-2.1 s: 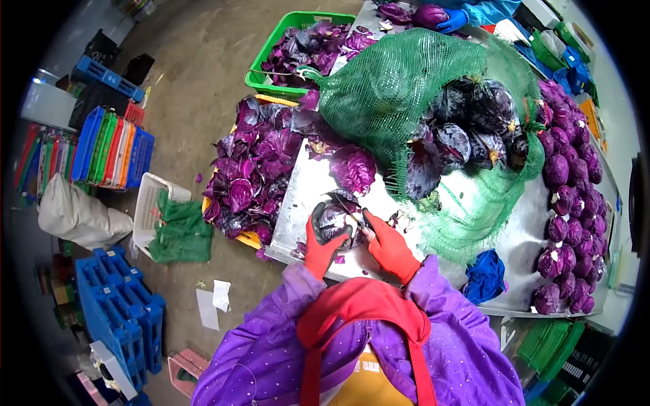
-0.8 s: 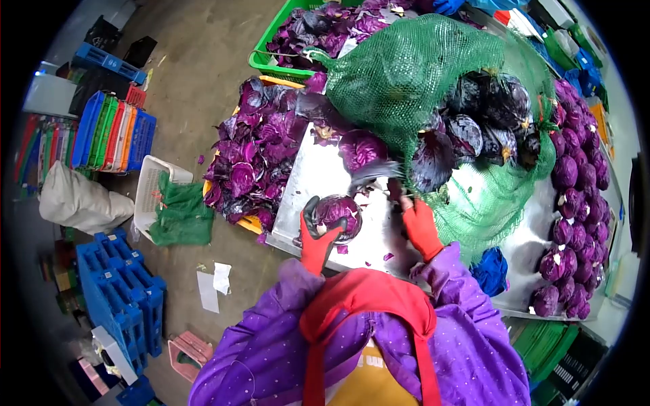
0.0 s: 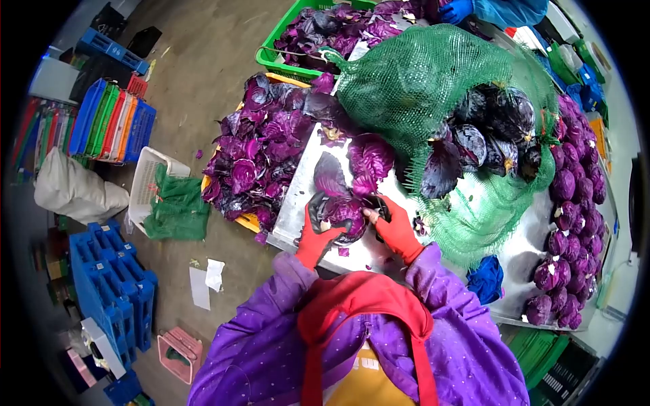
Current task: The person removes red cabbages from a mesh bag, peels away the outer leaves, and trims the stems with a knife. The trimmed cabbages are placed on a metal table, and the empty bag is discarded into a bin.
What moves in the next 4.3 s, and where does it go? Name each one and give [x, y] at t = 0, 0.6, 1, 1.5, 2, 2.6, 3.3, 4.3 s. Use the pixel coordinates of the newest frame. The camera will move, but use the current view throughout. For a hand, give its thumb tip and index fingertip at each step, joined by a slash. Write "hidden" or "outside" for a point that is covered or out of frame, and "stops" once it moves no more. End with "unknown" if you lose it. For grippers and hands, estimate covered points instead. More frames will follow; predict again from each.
red cabbage: [340, 217] [353, 219] [362, 220] [351, 220] [365, 224] [358, 217] [345, 219] [352, 214]
knife with wooden handle: [368, 210] [395, 207] [380, 216] [397, 205] [391, 213] [389, 217] [401, 217] [374, 218]
left hand: [347, 230]/[323, 195] [361, 240]/[341, 198] [377, 245]/[353, 200] [356, 240]/[334, 197] [373, 247]/[346, 202] [364, 241]/[338, 198] [341, 243]/[337, 197] [363, 239]/[337, 195]
right hand: [368, 212]/[369, 202] [394, 210]/[393, 196] [384, 224]/[384, 198] [397, 208]/[402, 202] [387, 222]/[389, 210] [385, 222]/[384, 212] [397, 222]/[403, 203] [377, 227]/[382, 201]

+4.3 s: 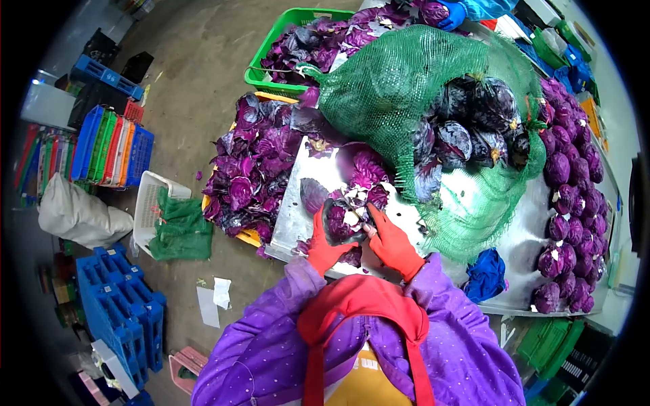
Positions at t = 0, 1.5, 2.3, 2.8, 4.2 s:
red cabbage: [343, 220] [359, 227] [353, 228] [354, 223] [330, 225]
knife with wooden handle: [364, 221] [398, 196] [371, 204] [368, 208] [352, 220]
left hand: [356, 243]/[327, 203] [366, 251]/[346, 204] [359, 256]/[340, 208] [362, 248]/[344, 203] [342, 234]/[317, 207]
right hand: [367, 229]/[370, 205] [396, 209]/[402, 198] [369, 216]/[369, 210] [369, 218]/[372, 211] [349, 227]/[355, 215]

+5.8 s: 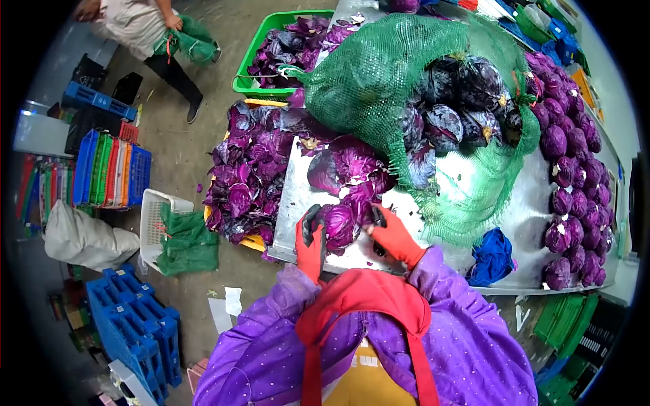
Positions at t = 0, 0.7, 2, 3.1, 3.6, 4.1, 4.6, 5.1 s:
knife with wooden handle: [370, 223] [369, 207] [357, 218] [344, 215] [370, 194] [375, 195] [339, 221] [342, 204]
left hand: [321, 226]/[314, 209] [327, 225]/[319, 204] [341, 259]/[303, 209] [346, 237]/[312, 200] [344, 246]/[310, 208] [339, 243]/[306, 209] [339, 238]/[312, 200] [339, 244]/[319, 199]
right hand: [367, 228]/[369, 209] [372, 220]/[371, 206] [358, 210]/[355, 231] [352, 226]/[357, 208] [368, 196]/[366, 196] [371, 199]/[384, 184] [348, 230]/[345, 201] [343, 223]/[347, 198]

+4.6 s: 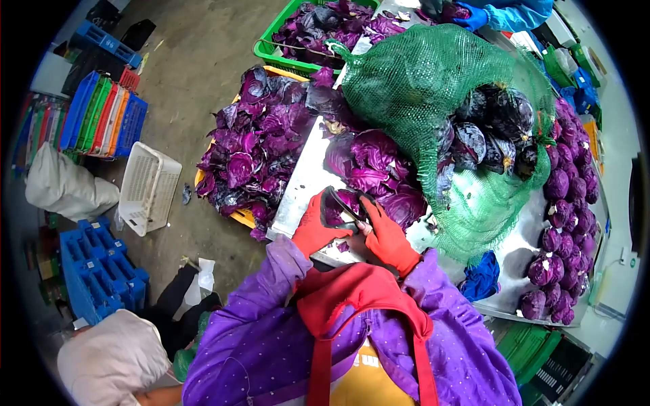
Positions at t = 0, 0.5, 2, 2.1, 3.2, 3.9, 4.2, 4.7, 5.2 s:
red cabbage: [341, 209] [345, 212] [339, 216] [340, 213] [385, 245] hidden hidden hidden hidden
knife with wooden handle: [354, 216] [362, 199] hidden hidden hidden hidden hidden hidden hidden
left hand: [349, 234]/[327, 189] [349, 240]/[337, 189] [343, 241]/[322, 195] [345, 239]/[321, 193] [376, 272]/[381, 224] [298, 320]/[273, 306] [250, 339]/[240, 330] [182, 386]/[180, 381] [158, 383]/[161, 380]
right hand: [363, 228]/[365, 197] [360, 220]/[367, 195] [369, 213]/[370, 214] [369, 211]/[370, 210] [438, 256]/[437, 247] [343, 248]/[329, 235] [241, 309]/[229, 299] [184, 320]/[187, 316] [134, 336]/[134, 329]

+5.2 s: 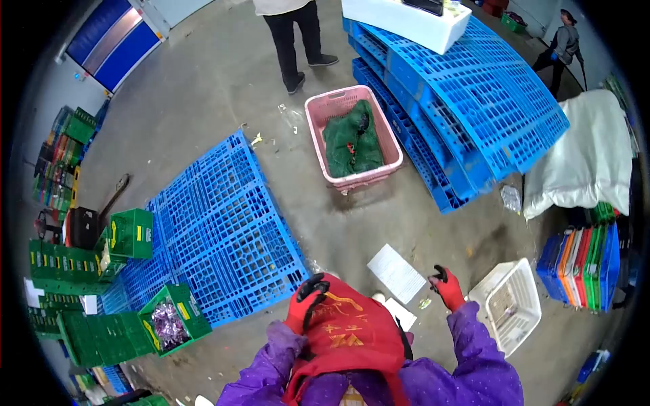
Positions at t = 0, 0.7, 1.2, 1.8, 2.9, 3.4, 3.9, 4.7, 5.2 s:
green mesh bag with red tie: [351, 142] [351, 142] [353, 137] [360, 105] [352, 142] [359, 136] [361, 124] [374, 110] [402, 341]
left hand: [318, 289]/[320, 275] [332, 129]/[326, 114] [335, 143]/[337, 144] [342, 100]/[346, 98] [338, 123]/[337, 121] [340, 122]/[341, 122] [334, 121]/[335, 125] [335, 92]/[338, 100] [425, 244]/[426, 260]
right hand: [431, 279]/[436, 267] [355, 166]/[362, 155] [352, 163]/[354, 164] [353, 133]/[359, 132] [337, 171]/[344, 182] [358, 182]/[366, 185] [373, 137]/[363, 150] [374, 152]/[375, 152] outside

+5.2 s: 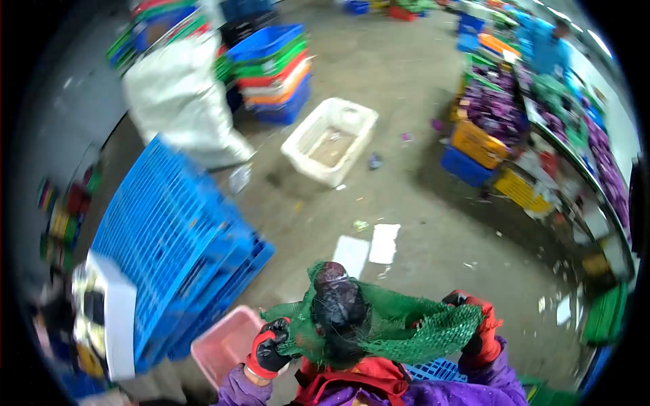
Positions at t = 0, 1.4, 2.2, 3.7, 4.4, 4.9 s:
green mesh bag with red tie: [361, 320] [578, 138] [606, 102] [551, 94] stops
large green mesh bag of cabbages: [559, 107] [559, 107] [559, 107] [563, 91] [586, 108] [589, 93]
left hand: [274, 331]/[289, 320] [570, 124]/[568, 110] [602, 69]/[603, 70] [531, 71]/[529, 67] [564, 96]/[561, 91] [558, 75]/[562, 77]
right hand: [450, 312]/[450, 320] [605, 153]/[607, 155] [615, 115]/[614, 113] [572, 75]/[571, 76] [611, 98]/[608, 99] unknown

